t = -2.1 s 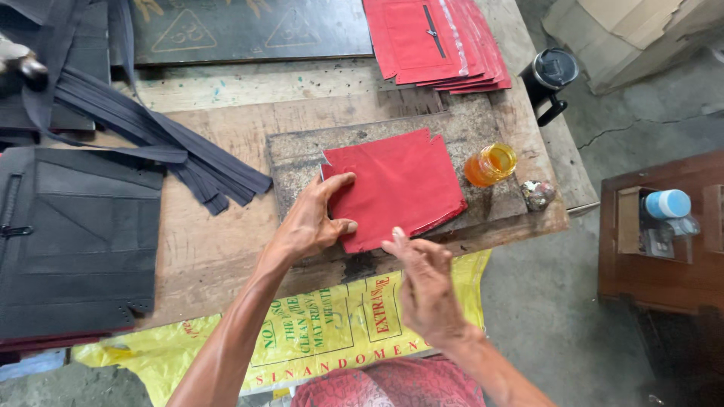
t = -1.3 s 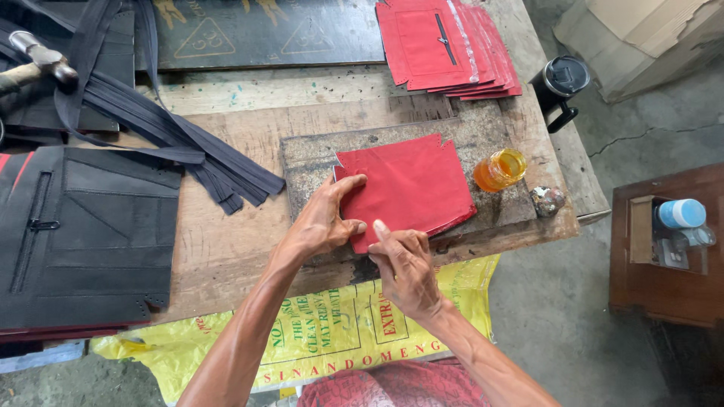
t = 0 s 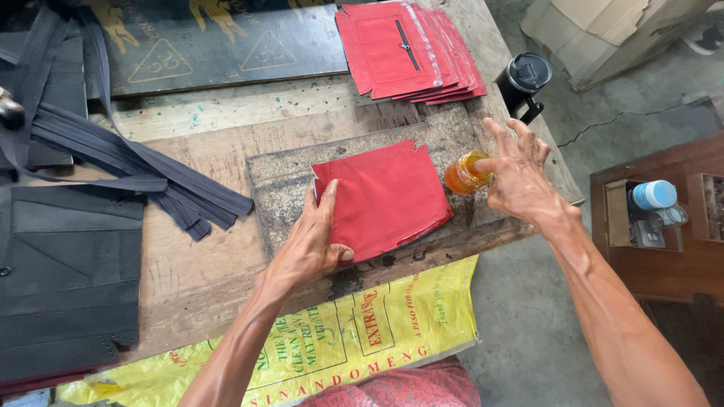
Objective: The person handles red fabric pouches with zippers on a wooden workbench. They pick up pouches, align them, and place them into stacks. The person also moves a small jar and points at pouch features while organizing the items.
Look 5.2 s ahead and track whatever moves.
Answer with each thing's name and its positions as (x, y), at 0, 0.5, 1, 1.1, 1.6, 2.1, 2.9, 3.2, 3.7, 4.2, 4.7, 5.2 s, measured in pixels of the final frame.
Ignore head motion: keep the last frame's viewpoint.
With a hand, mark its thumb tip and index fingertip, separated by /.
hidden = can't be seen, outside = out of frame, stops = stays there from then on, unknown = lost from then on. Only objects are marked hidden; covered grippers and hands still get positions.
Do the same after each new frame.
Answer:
left hand: (355, 256)/(331, 178) (347, 254)/(329, 178) (343, 245)/(337, 181) (339, 245)/(335, 180) stops
right hand: (500, 194)/(476, 176) (510, 198)/(490, 171) (441, 285)/(437, 237) (427, 299)/(429, 236) (415, 306)/(415, 241) (406, 308)/(402, 246) (397, 315)/(382, 252) (400, 308)/(380, 251) (376, 311)/(351, 259) (373, 305)/(343, 258) (387, 301)/(344, 261) (376, 311)/(400, 245)

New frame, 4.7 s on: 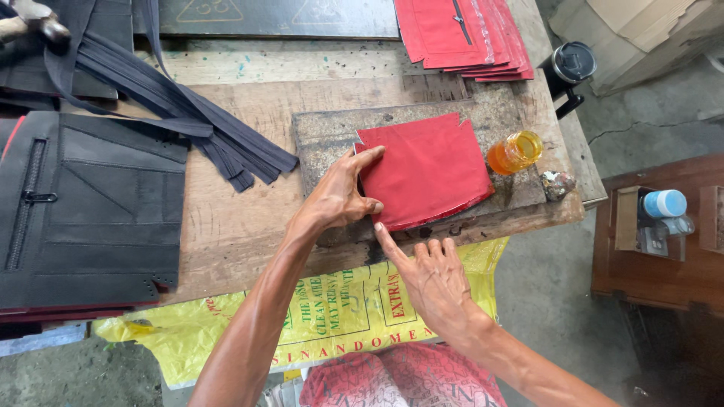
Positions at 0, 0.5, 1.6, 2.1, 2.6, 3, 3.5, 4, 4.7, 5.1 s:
right hand: (423, 272)/(387, 227) (417, 279)/(440, 218) (398, 286)/(389, 224) (430, 253)/(402, 231) (557, 165)/(532, 157) (572, 160)/(551, 157) (506, 247)/(491, 197) (503, 251)/(495, 203) (482, 262)/(485, 203) (472, 271)/(470, 211)

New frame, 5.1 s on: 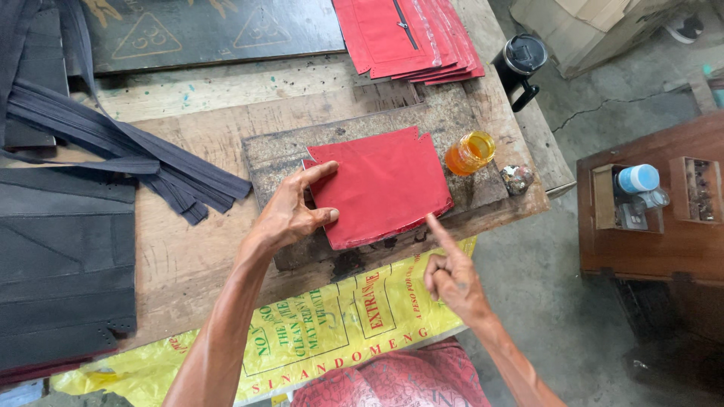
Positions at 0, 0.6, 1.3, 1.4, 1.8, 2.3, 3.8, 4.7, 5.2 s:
right hand: (440, 277)/(433, 216) (401, 289)/(391, 231) (373, 292)/(366, 239) (368, 300)/(350, 245) (395, 293)/(382, 236) (385, 295)/(366, 236) (372, 292)/(337, 237) (392, 297)/(373, 238) (362, 297)/(340, 236)

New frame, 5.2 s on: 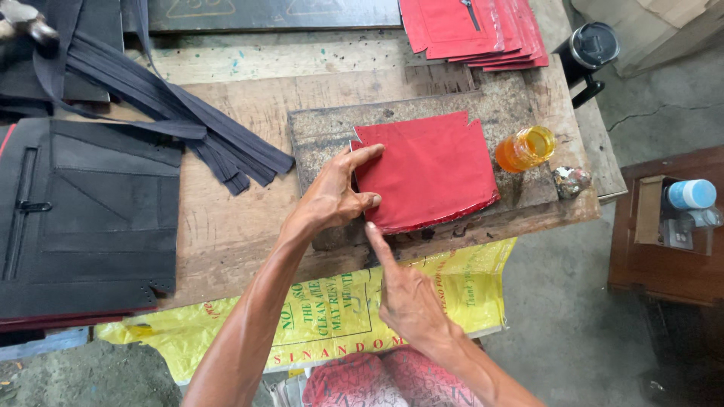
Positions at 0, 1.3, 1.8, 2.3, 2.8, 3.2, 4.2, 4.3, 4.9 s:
plain red pouch panel: (425, 171) outside outside (457, 8) stops
black pouch panel with plain red lining: (83, 217) (83, 217) (83, 217) (83, 217) (83, 217) (83, 217) (266, 217) (268, 218) (262, 209)
red pouch panel with zipper: hidden hidden hidden hidden hidden hidden (271, 217) (274, 217) (439, 173)
small jar of amber glue: (524, 150) (544, 140) (536, 152) (541, 162) (529, 158) (529, 161) (531, 163) (531, 163) (544, 159)
left hand: (374, 200)/(380, 145) (418, 37)/(411, 21) (421, 38)/(410, 30) (186, 173)/(145, 136) (72, 227)/outside (197, 231)/(169, 204) (266, 199)/(267, 118) (267, 185)/(273, 121) (389, 186)/(417, 177)
right hand: (396, 289)/(379, 224) (514, 174)/(594, 136) (501, 174)/(574, 146) (479, 161)/(537, 127) (492, 159)/(546, 130) (500, 172)/(563, 146) (524, 213)/(602, 175) (529, 221)/(606, 184) (529, 174)/(602, 110)

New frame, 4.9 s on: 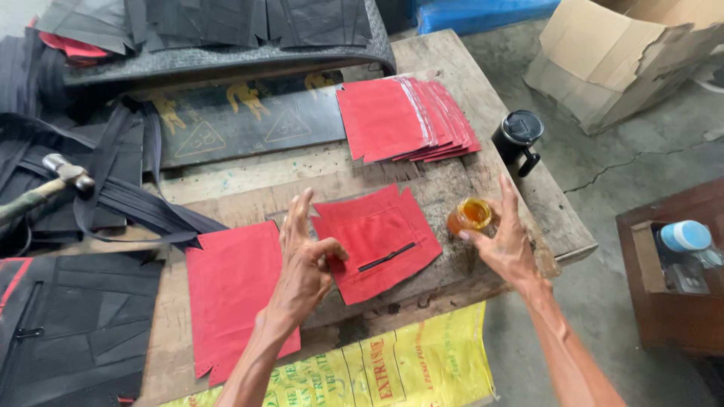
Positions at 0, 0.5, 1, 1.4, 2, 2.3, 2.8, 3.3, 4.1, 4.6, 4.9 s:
small jar of amber glue: (471, 217) (455, 206) stops
left hand: (325, 258)/(344, 249) (323, 243)/(320, 230) (326, 254)/(329, 230) (339, 261)/(334, 230) stops
right hand: (460, 231)/(503, 171) (493, 230)/(468, 210) (505, 218)/(481, 198) (515, 232)/(490, 227) (462, 327)/(456, 267) (462, 328)/(452, 267) (440, 333)/(421, 282) (458, 311)/(443, 269) (469, 295)/(453, 261) (465, 310)/(450, 263) (444, 330)/(424, 278)

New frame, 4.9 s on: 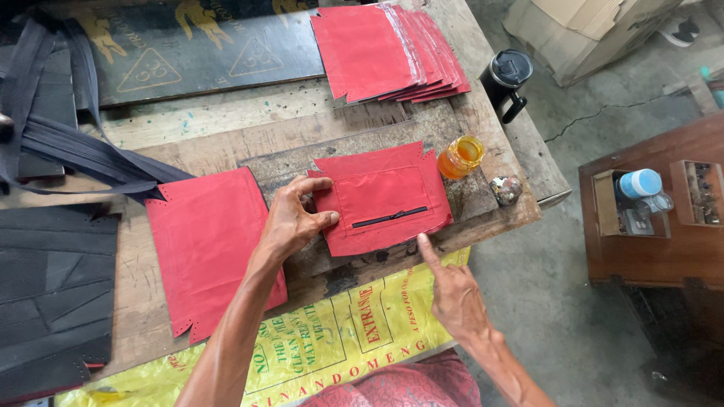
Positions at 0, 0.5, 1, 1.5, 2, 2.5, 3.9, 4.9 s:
right hand: (443, 287)/(427, 236) (438, 287)/(411, 241) (470, 271)/(453, 221) (505, 219)/(484, 208) (497, 175)/(468, 159) (547, 185)/(533, 173) (405, 300)/(393, 241) (403, 285)/(384, 243)

